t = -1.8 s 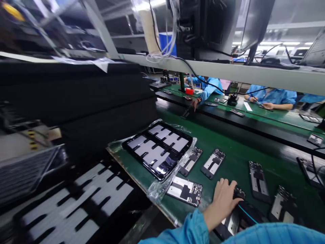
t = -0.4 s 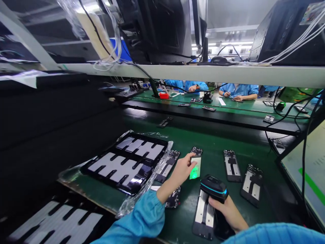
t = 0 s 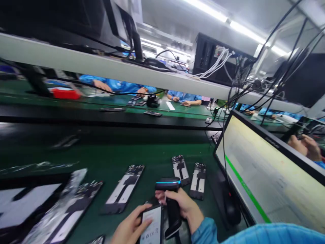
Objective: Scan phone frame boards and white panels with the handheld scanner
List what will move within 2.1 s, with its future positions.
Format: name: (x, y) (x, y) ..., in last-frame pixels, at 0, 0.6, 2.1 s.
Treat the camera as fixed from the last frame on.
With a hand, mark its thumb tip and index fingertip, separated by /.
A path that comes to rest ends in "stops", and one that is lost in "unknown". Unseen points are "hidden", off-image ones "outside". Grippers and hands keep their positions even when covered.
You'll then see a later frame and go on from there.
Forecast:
black handheld barcode scanner: (170, 191) (185, 219) (159, 203)
white battery panel: (141, 209) (161, 238) outside
right hand: (166, 194)/(160, 192) (178, 234)/(176, 220) (154, 209)/(150, 209)

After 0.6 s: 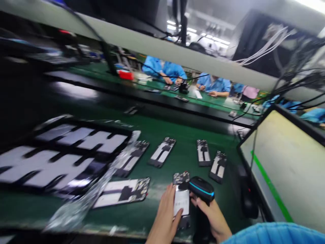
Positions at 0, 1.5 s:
black handheld barcode scanner: (202, 194) (183, 175)
white battery panel: (182, 201) (180, 211)
left hand: (178, 208)/(178, 186) (185, 206)/(178, 196)
right hand: (196, 203)/(194, 193) (179, 178)/(175, 177)

